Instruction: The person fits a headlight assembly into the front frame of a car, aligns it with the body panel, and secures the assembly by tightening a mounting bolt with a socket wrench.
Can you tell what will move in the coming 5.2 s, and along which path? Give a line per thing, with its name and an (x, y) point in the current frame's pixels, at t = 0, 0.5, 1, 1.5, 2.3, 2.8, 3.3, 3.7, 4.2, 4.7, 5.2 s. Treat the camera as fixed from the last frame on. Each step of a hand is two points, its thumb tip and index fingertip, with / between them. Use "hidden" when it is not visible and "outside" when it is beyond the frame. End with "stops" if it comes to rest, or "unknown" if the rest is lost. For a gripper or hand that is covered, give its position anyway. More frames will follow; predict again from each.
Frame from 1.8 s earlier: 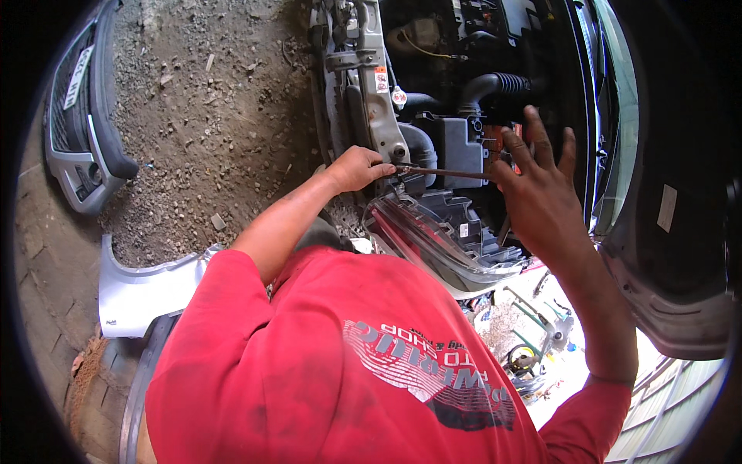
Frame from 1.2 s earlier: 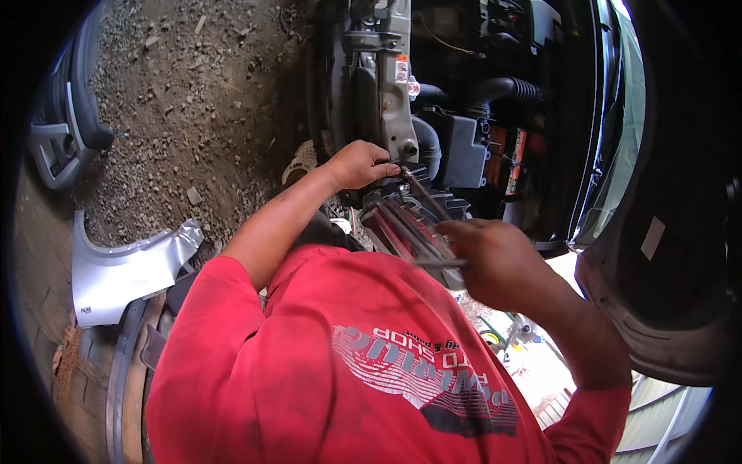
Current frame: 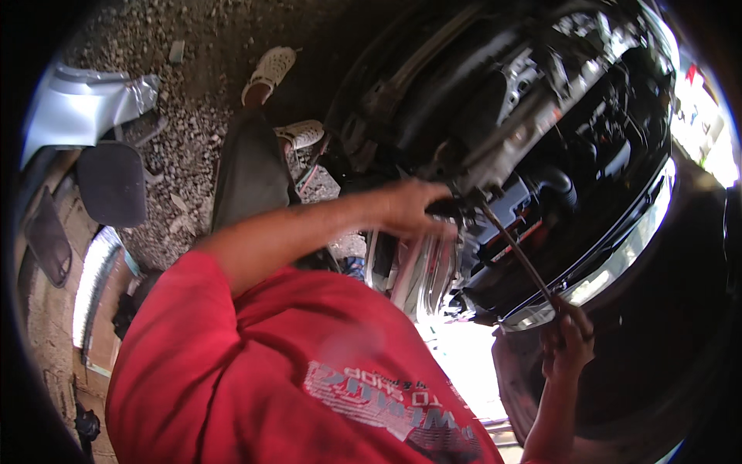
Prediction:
T-handle socket wrench: (522, 258) (540, 300) (539, 300) (510, 280) (533, 307) (526, 285) (518, 285) (522, 291) (512, 280) (513, 274) (538, 279)
left hand: (449, 236)/(446, 203) (436, 257)/(451, 222) (431, 257)/(453, 218) (419, 260)/(446, 215) (509, 262)/(509, 254) (503, 252)/(501, 245) (499, 249)/(493, 243) (492, 245)/(489, 238) (491, 242)/(486, 234) (493, 238)/(486, 229) (503, 258)/(492, 249)
right hand: (566, 319)/(556, 301) (573, 338)/(566, 327) (583, 342)/(573, 335) (543, 355)/(540, 342) (579, 333)/(597, 307) (571, 310)/(534, 338) (552, 320)/(533, 335) (553, 356)/(573, 334) (549, 323)/(540, 332) (549, 326)/(542, 332) (567, 340)/(567, 335)

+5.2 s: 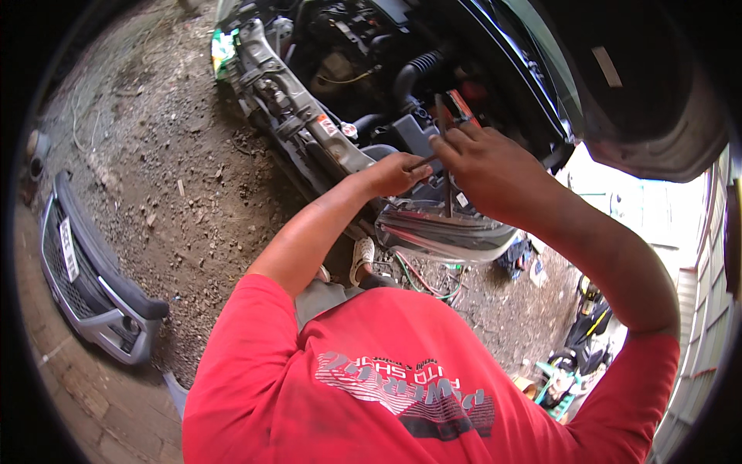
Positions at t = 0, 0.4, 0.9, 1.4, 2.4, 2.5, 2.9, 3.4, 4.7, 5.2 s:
T-handle socket wrench: (427, 161) (417, 172) (416, 182) (431, 187) (423, 177) (423, 182) (415, 177) (413, 177) (446, 144) (460, 121)
left hand: (429, 173)/(426, 177) (417, 182)/(419, 184) (415, 187)/(417, 184) (419, 189)/(413, 187) (380, 188)/(367, 197) (380, 190)/(370, 200) (381, 192)/(371, 204) (381, 193)/(373, 205) (379, 193)/(369, 206) (376, 195)/(366, 209)
right hand: (447, 165)/(455, 156) (426, 159)/(443, 167) (428, 186)/(448, 198) (449, 178)/(461, 185) (468, 178)/(460, 168) (465, 188)/(455, 180) (436, 168)/(433, 156) (467, 185)/(439, 147) (499, 134)/(495, 126) (461, 148)/(460, 143)

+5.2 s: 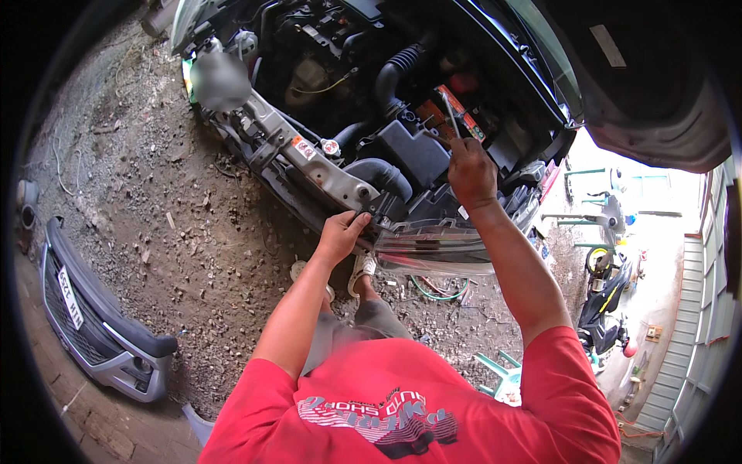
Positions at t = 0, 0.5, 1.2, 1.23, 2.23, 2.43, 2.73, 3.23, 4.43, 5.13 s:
small mounting bolt: hidden hidden hidden hidden (388, 180) (385, 184) (381, 182) hidden (369, 208) (368, 207)
right hand: (457, 153)/(455, 146) (424, 148)/(423, 144) (379, 215)/(380, 207) (381, 215)/(382, 209) (391, 181)/(396, 176) (389, 185)/(393, 180) (386, 185)/(390, 181) (381, 196)/(383, 190) (376, 208)/(373, 203) (371, 205)/(375, 198)

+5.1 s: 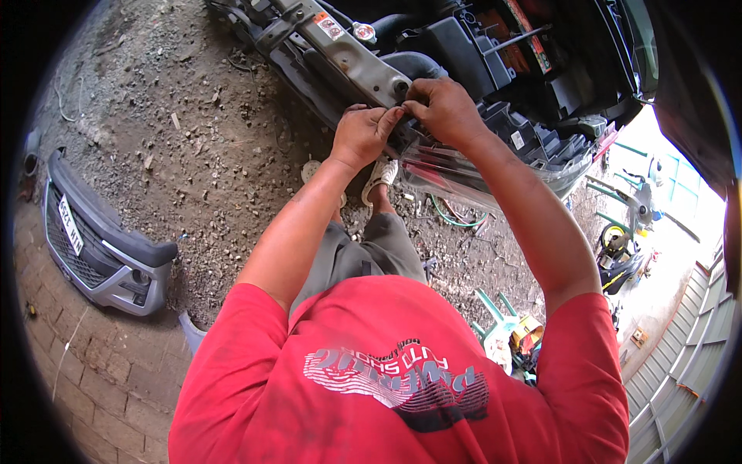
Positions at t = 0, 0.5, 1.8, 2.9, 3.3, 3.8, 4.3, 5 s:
T-handle socket wrench: (508, 43) (508, 43) (508, 43) (520, 41) (516, 97) (457, 109) (459, 83) (481, 62)
left hand: (402, 112)/(392, 123) (400, 112)/(389, 124) (396, 111)/(386, 124) (398, 112)/(386, 127) (401, 109)/(381, 122) (418, 115)/(406, 104) (448, 101)/(441, 81) (485, 78)/(484, 63)
right hand: (408, 106)/(413, 99) (409, 109)/(410, 99) (409, 117)/(413, 112) (511, 46)/(516, 40) (603, 109)/(600, 97) (535, 118)/(527, 116) (496, 82)/(463, 0) (517, 81)/(514, 40)

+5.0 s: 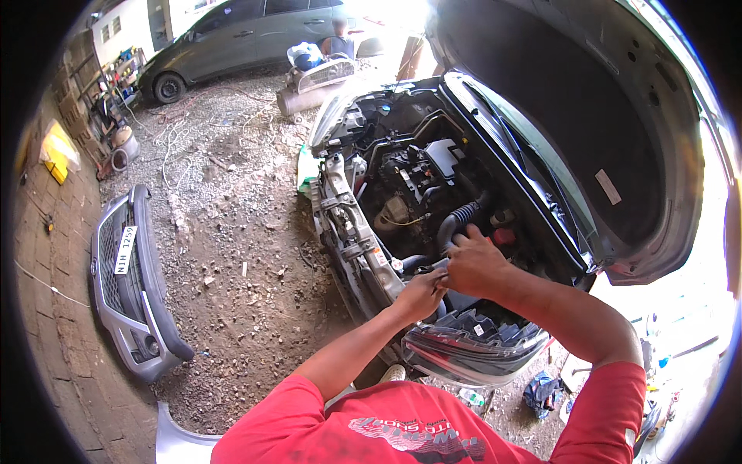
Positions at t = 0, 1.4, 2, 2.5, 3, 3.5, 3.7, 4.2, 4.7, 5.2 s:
T-handle socket wrench: (442, 280) (448, 294) (430, 291) (429, 285) (444, 286) (443, 277) (445, 289) (442, 285) stops
left hand: (447, 288)/(447, 281) (449, 290)/(449, 288) (446, 303)/(454, 299) (442, 302)/(447, 301) (448, 291)/(447, 294) (444, 286)/(443, 286) stops
right hand: (451, 284)/(453, 266) (466, 331)/(458, 314) (467, 307)/(436, 305) (471, 295)/(442, 300) (438, 262)/(450, 285) (444, 277)/(447, 282) (445, 283)/(448, 271) (435, 286)/(450, 269) (437, 281)/(443, 262) (437, 280)/(447, 269)

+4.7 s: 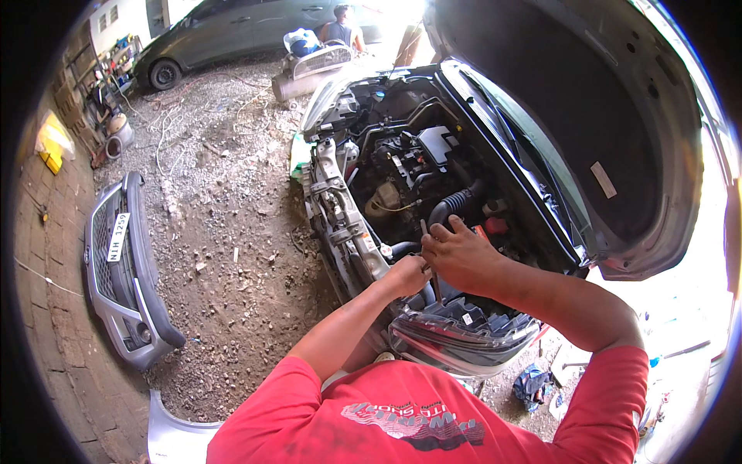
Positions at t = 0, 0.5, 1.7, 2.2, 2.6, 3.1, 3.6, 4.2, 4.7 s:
T-handle socket wrench: (431, 269) (429, 270) (428, 263) (433, 265) (435, 267) (410, 253) (434, 256) (429, 263) (420, 273)
left hand: (433, 271)/(427, 271) (432, 273)/(431, 270) (426, 270)/(422, 266) (438, 273)/(433, 275) (443, 278)/(438, 276) (425, 269)/(409, 233) (462, 227)/(456, 242) (420, 293)/(428, 266) (402, 240)/(424, 246)
right hand: (428, 266)/(435, 247) (428, 266)/(439, 255) (425, 260)/(433, 250) (424, 255)/(444, 266) (437, 277)/(441, 261) (414, 264)/(416, 257) (431, 247)/(430, 239) (437, 257)/(439, 244) (432, 273)/(438, 277)

